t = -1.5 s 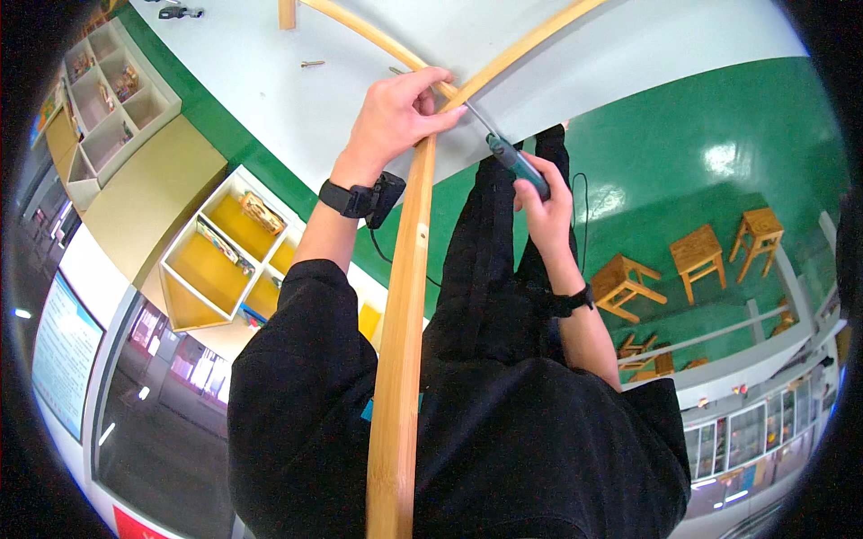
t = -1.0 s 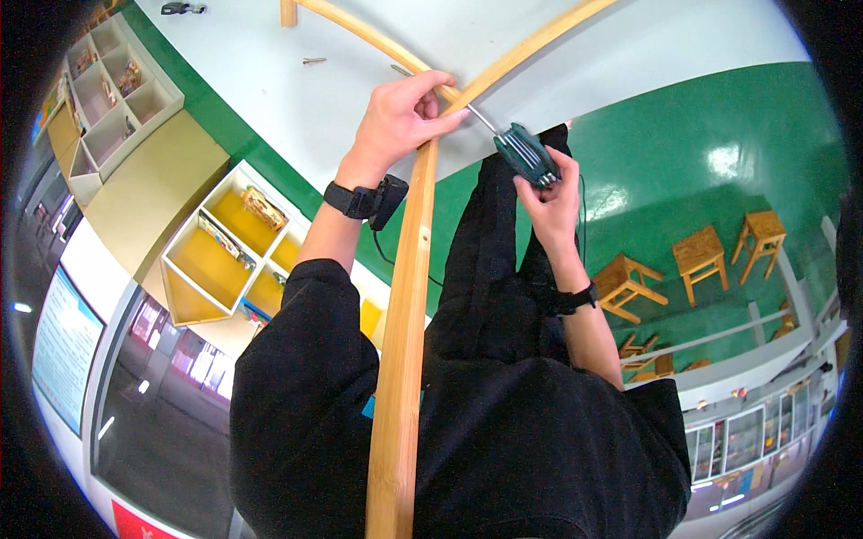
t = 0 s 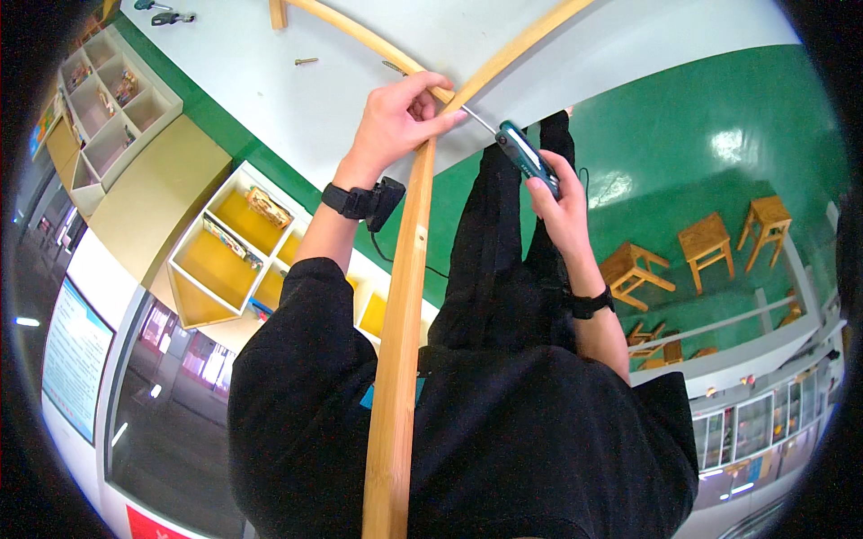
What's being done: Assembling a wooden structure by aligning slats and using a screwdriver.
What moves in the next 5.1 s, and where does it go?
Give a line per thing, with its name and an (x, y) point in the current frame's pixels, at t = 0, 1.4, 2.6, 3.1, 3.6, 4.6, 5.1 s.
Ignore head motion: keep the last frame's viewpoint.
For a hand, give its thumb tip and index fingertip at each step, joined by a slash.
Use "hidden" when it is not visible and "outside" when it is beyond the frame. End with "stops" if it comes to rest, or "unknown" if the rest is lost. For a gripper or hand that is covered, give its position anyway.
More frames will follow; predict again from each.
dark green folding hex key set: (527, 158) (529, 177) (527, 171) (531, 170) (538, 163) (536, 175) (527, 184)
curved wooden slat: (351, 27) (337, 38) (335, 41) (336, 38) (337, 43) (322, 49) (325, 42)
hinged pair of long wooden rails: (396, 357) (418, 361) (420, 365) stops
left hand: (458, 112)/(449, 83) (482, 129)/(470, 103) (477, 130)/(467, 106) (479, 129)/(469, 105) (476, 130)/(460, 107) (435, 85)/(441, 125) (435, 86)/(440, 121)
right hand: (526, 178)/(534, 156) (553, 164)/(536, 189) (543, 175)/(527, 184) (549, 181)/(545, 164) (558, 160)/(546, 163) (530, 193)/(549, 153) (552, 169)/(522, 195)

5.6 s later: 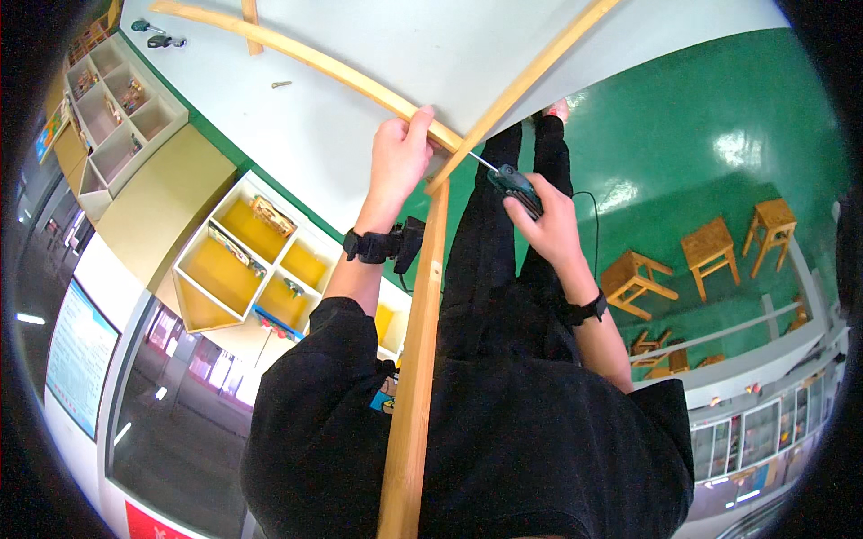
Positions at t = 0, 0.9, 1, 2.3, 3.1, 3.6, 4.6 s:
dark green folding hex key set: (516, 190) (500, 182) (500, 186) (494, 208) (489, 212) (499, 209) (502, 207)
curved wooden slat: (317, 58) (292, 71) (293, 71) (291, 59) (280, 79) (274, 111) (272, 111)
hinged pair of long wooden rails: (417, 371) (396, 379) (396, 379) (390, 371) (386, 380) (381, 374) (386, 380)
left hand: (427, 104)/(432, 144) (410, 108)/(446, 128) (408, 109)/(445, 129) (412, 119)/(442, 137) (402, 131)/(434, 149) (388, 138)/(424, 150) (390, 140)/(428, 143)
right hand: (508, 195)/(522, 178) (493, 178)/(504, 168) (506, 182)/(512, 172) (514, 188)/(502, 210) (516, 187)/(520, 154) (512, 226)/(517, 195) (510, 216)/(523, 190)

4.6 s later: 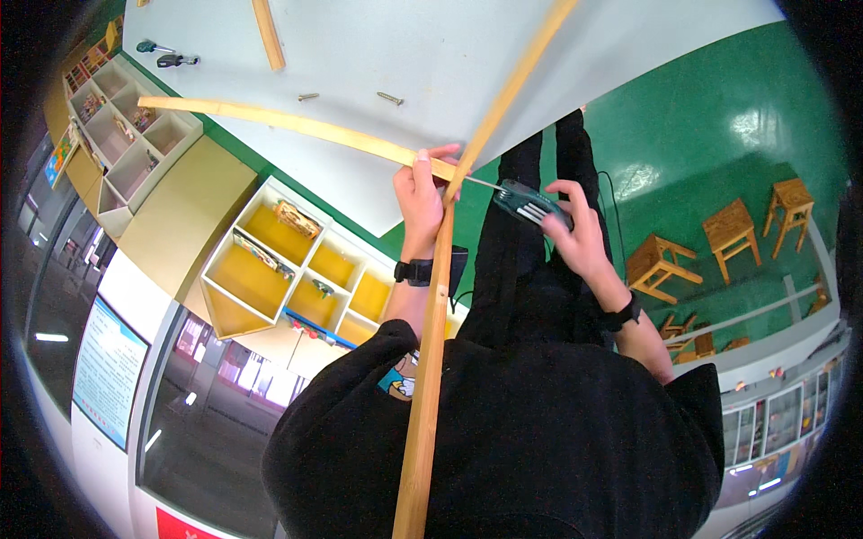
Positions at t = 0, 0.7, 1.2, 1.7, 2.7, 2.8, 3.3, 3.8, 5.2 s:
dark green folding hex key set: (531, 205) (530, 207) (534, 206) (540, 190) (541, 203) (542, 206) (596, 189) (276, 261) (623, 50)
curved wooden slat: (297, 123) (296, 130) (301, 138) (304, 144) (317, 121) (314, 120) (299, 133) (284, 147) (251, 34)
hinged pair of long wooden rails: (427, 377) (426, 381) (425, 381) (422, 380) (407, 377) (410, 379) (396, 370) (256, 367) (661, 2)
left hand: (419, 145)/(455, 145) (412, 142)/(450, 138) (414, 145)/(453, 147) (413, 150)/(452, 153) (420, 136)/(459, 138) (417, 137)/(457, 140) (399, 144)/(438, 145) (373, 172)/(405, 170) (393, 104)/(409, 115)
right hand: (540, 213)/(551, 186) (559, 197)/(539, 188) (532, 224)/(543, 197) (548, 197)/(562, 168) (559, 192)/(549, 207) (562, 185)/(549, 214) (592, 203)/(585, 200) (307, 313)/(295, 240) (636, 54)/(612, 36)

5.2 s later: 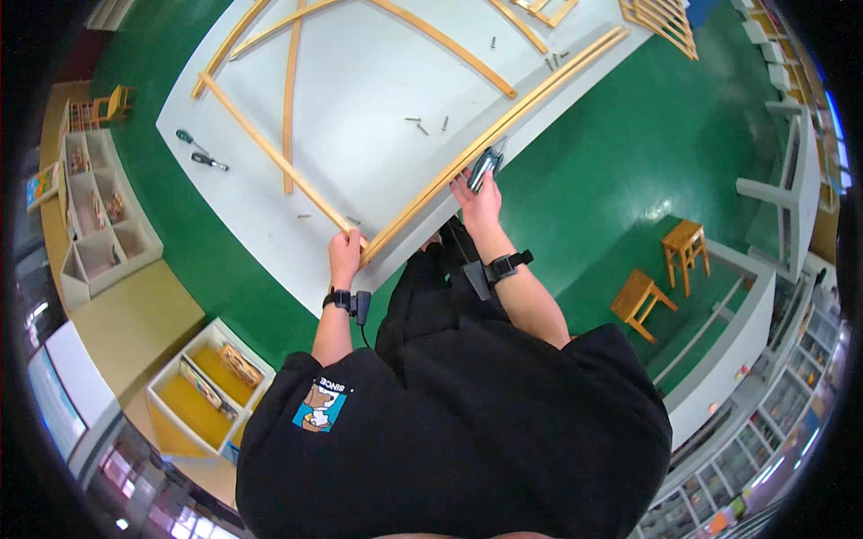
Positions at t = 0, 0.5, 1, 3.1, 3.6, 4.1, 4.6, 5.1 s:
dark green folding hex key set: (484, 168) (507, 154) (524, 150) (188, 154) (200, 133) (211, 121) (215, 103) (231, 82)
curved wooden slat: (274, 155) (303, 176) (297, 160) (276, 138) stops
hinged pair of long wooden rails: (496, 131) (482, 144) (495, 140) (360, 108) stops
left hand: (353, 224)/(361, 236) (361, 220)/(362, 238) (369, 217)/(367, 235) (160, 246)/(165, 247) (152, 104)/(156, 106) (195, 50)/(196, 54) (250, 1)/(254, 4) (250, 61)/(257, 63)
right hand: (490, 167)/(478, 163) (513, 150)/(501, 148) (529, 147)/(520, 143) (181, 158)/(184, 158) (192, 131)/(200, 131) (210, 108)/(215, 119) (218, 96)/(222, 105) (230, 79)/(231, 88)

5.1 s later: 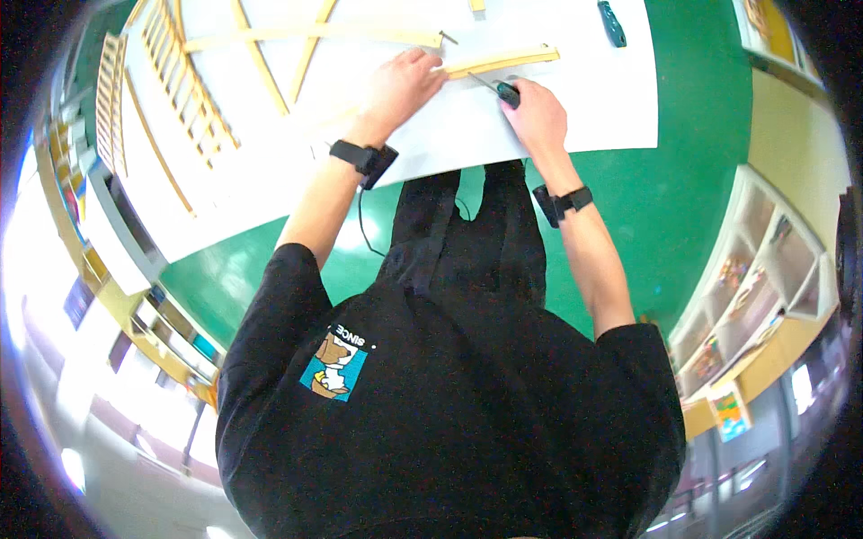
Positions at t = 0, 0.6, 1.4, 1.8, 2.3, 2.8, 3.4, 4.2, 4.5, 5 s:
dark green folding hex key set: (507, 93) (519, 159) (486, 142) (482, 135) (479, 127) (488, 130) (511, 89) (514, 112) (500, 117) (503, 121)
curved wooden slat: (477, 5) outside outside outside outside outside outside outside outside outside
metal screw: (512, 111) (508, 133) (483, 115) (477, 112) (477, 108) (489, 113) (515, 77) (519, 94) (512, 95) (504, 99)
left hand: (446, 69)/(437, 58) outside (469, 16)/(488, 24) (463, 13)/(479, 18) (453, 11)/(468, 15) (470, 7)/(483, 0) (470, 24)/(481, 13) (471, 44)/(486, 34) (467, 52)/(482, 43) (457, 44)/(468, 33)
right hand: (504, 97)/(514, 87) (502, 143)/(505, 145) (471, 125)/(474, 123) (467, 120)/(470, 120) (464, 114)/(463, 117) (473, 114)/(474, 117) (496, 79)/(498, 80) (496, 93)/(498, 88) (496, 94)/(484, 91) (486, 102)/(490, 102)

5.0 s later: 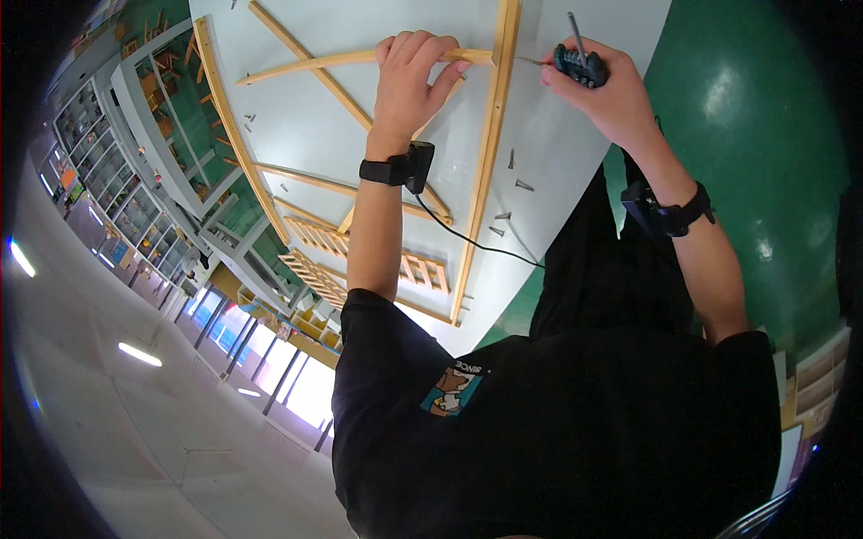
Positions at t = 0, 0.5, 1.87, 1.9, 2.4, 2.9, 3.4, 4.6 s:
dark green folding hex key set: (580, 66) (556, 64) (566, 100) (567, 99) (573, 86) (573, 96) (577, 84) (582, 79)
metal screw: (531, 61) (512, 63) (518, 72) (518, 71) (525, 71) (525, 78) (534, 80) (537, 75)
left hand: (466, 60)/(455, 44) (467, 60)/(456, 46) (488, 70)/(473, 52) (486, 70)/(472, 52) (489, 71)/(477, 52) (493, 74)/(480, 58) (498, 77)/(485, 58) (501, 74)/(487, 54)
right hand: (545, 71)/(552, 64) (522, 73)/(532, 63) (528, 83)/(535, 80) (527, 84)/(531, 86) (536, 83)/(544, 75) (534, 79)/(539, 88) (542, 84)/(550, 84) (547, 83)/(553, 74)

